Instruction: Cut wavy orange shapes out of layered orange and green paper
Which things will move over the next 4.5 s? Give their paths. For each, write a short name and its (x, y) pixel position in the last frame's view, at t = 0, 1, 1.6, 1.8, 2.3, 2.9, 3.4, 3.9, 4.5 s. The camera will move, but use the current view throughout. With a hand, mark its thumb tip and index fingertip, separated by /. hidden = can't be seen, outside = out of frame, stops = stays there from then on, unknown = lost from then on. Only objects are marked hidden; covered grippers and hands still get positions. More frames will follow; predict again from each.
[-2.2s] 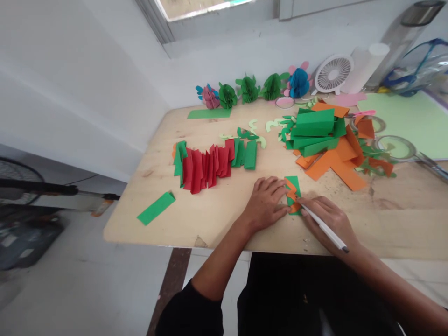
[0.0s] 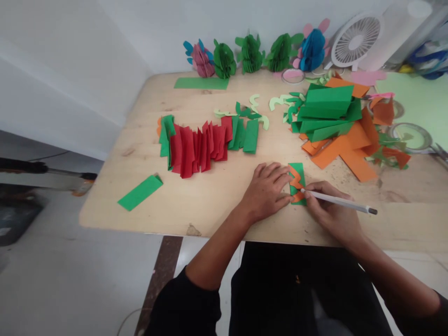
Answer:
white pen: (339, 201) (341, 203) (340, 203) (338, 204) (334, 200) (345, 183) (326, 193) (325, 196) (331, 189)
right hand: (305, 194)/(305, 193) (304, 195)/(306, 196) (304, 196)/(305, 196) (303, 198)/(303, 198) (299, 198)/(299, 198) (308, 180)/(307, 180) (303, 185)/(297, 180) (302, 186)/(296, 181) (303, 180)/(296, 175)

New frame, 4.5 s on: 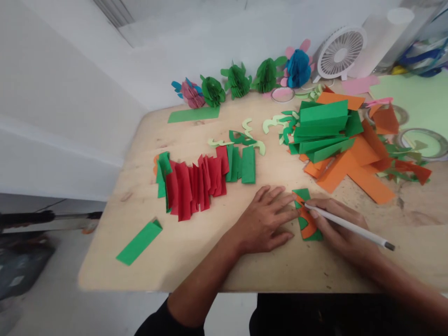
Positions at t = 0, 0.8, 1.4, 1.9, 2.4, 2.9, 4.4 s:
white pen: (348, 225) (341, 220) (337, 217) (341, 222) (346, 228) (350, 226) (346, 221)
right hand: (313, 214)/(304, 207) (307, 209)/(300, 205) (305, 207)/(299, 204) (308, 209)/(303, 208) (311, 212)/(306, 211) (314, 212)/(308, 210) (308, 211)/(304, 212)

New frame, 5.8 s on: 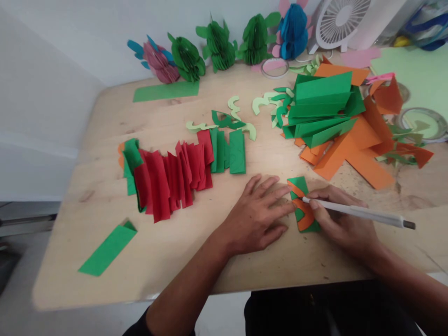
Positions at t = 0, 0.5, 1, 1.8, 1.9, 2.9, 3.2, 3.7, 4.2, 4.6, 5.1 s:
white pen: (358, 212) (358, 211) (350, 210) (354, 251) (351, 247) (352, 242) (346, 237) (343, 230) (339, 246) (356, 230) (370, 235)
wavy orange paper template: (301, 205) (301, 205) (301, 205) (305, 208) (305, 208) (311, 217) (311, 220) (311, 217) (327, 239) (337, 228) (342, 224)
folded green paper strip: (303, 204) (303, 204) (303, 204) (301, 203) (301, 203) (301, 203) (301, 203) (301, 203) (314, 215) (312, 214) (293, 199)
left hand: (286, 227)/(296, 209) (286, 228)/(296, 209) (286, 228)/(296, 209) (287, 228)/(295, 210) (288, 222)/(292, 207) (295, 211)/(296, 211) (292, 208)/(293, 195) (289, 201)/(291, 202) (304, 227)/(307, 224) (315, 236)/(314, 227) (280, 209)/(282, 212)
right hand: (312, 201)/(309, 202) (312, 200)/(309, 200) (309, 198)/(304, 198) (323, 221)/(310, 210) (324, 222)/(313, 211) (335, 224)/(326, 212) (332, 221)/(323, 208) (330, 218)/(320, 204) (325, 230)/(317, 222) (345, 218)/(336, 203) (353, 218)/(341, 201)

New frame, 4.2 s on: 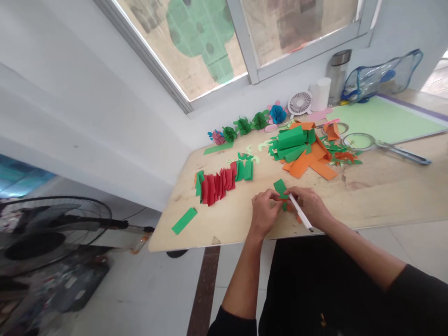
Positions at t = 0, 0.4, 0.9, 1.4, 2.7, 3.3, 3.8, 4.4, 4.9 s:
white pen: (300, 212) (309, 200) (314, 200) (314, 202) (322, 204) (326, 197) (329, 198) stops
wavy orange paper template: (292, 207) (297, 200) (297, 196) (297, 197) (301, 192) (303, 192) (305, 192) stops
folded green paper strip: (283, 193) (284, 195) (272, 186) (255, 173) (246, 167) stops
folded green paper strip: (296, 154) (296, 154) (296, 154) (296, 154) (293, 156) (285, 194) (284, 192) (288, 187) (287, 194)
left hand: (279, 202)/(279, 198) (291, 212)/(287, 203) (266, 194)/(268, 196) (258, 183)/(258, 172) (281, 162)/(281, 167) (273, 199)/(279, 191) (279, 194)/(282, 193) (277, 188)/(278, 187) (280, 202)/(278, 208)
right hand: (288, 200)/(286, 198) (296, 190)/(296, 186) (297, 187)/(298, 184) (296, 189)/(297, 185) (302, 185)/(303, 182) (302, 183)/(304, 178) (304, 183)/(307, 179) stops

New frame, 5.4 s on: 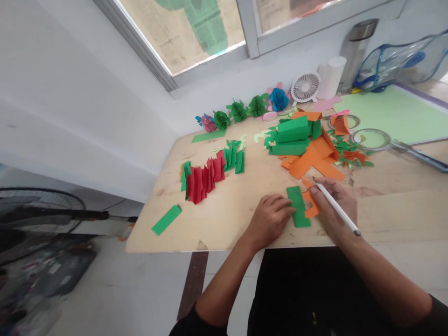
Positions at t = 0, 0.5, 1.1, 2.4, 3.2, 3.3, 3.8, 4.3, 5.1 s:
white pen: (337, 208) (335, 208) (335, 208) (302, 221) (300, 236) (299, 235) (297, 235) stops
wavy orange paper template: (309, 198) (307, 198) (307, 199) (277, 207) stops
folded green paper strip: (298, 206) (293, 201) (281, 194) (273, 209) stops
left hand: (289, 215)/(295, 213) (298, 223)/(296, 207) (279, 211)/(280, 211) (275, 220)/(275, 222) (276, 220)/(276, 222) (275, 220)/(275, 222) (276, 220)/(276, 220) (274, 213)/(275, 215) (277, 212)/(275, 210)
right hand: (310, 188)/(313, 182) (307, 189)/(311, 183) (307, 190)/(310, 183) (283, 206)/(281, 199) (286, 219)/(281, 207) (286, 219)/(281, 208) (285, 218)/(278, 208) stops

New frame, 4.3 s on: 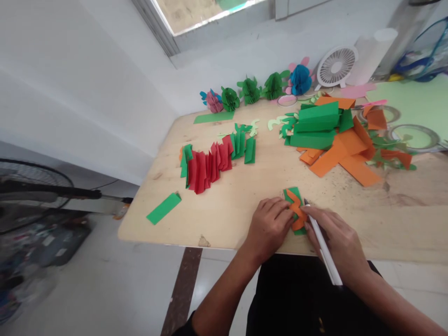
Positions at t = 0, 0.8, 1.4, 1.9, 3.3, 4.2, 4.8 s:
left hand: (293, 215)/(294, 217) (296, 214)/(293, 211) (291, 211)/(290, 213) (290, 210)/(289, 212) (290, 220)/(291, 208) (291, 226)/(294, 219) (292, 224)/(293, 220)

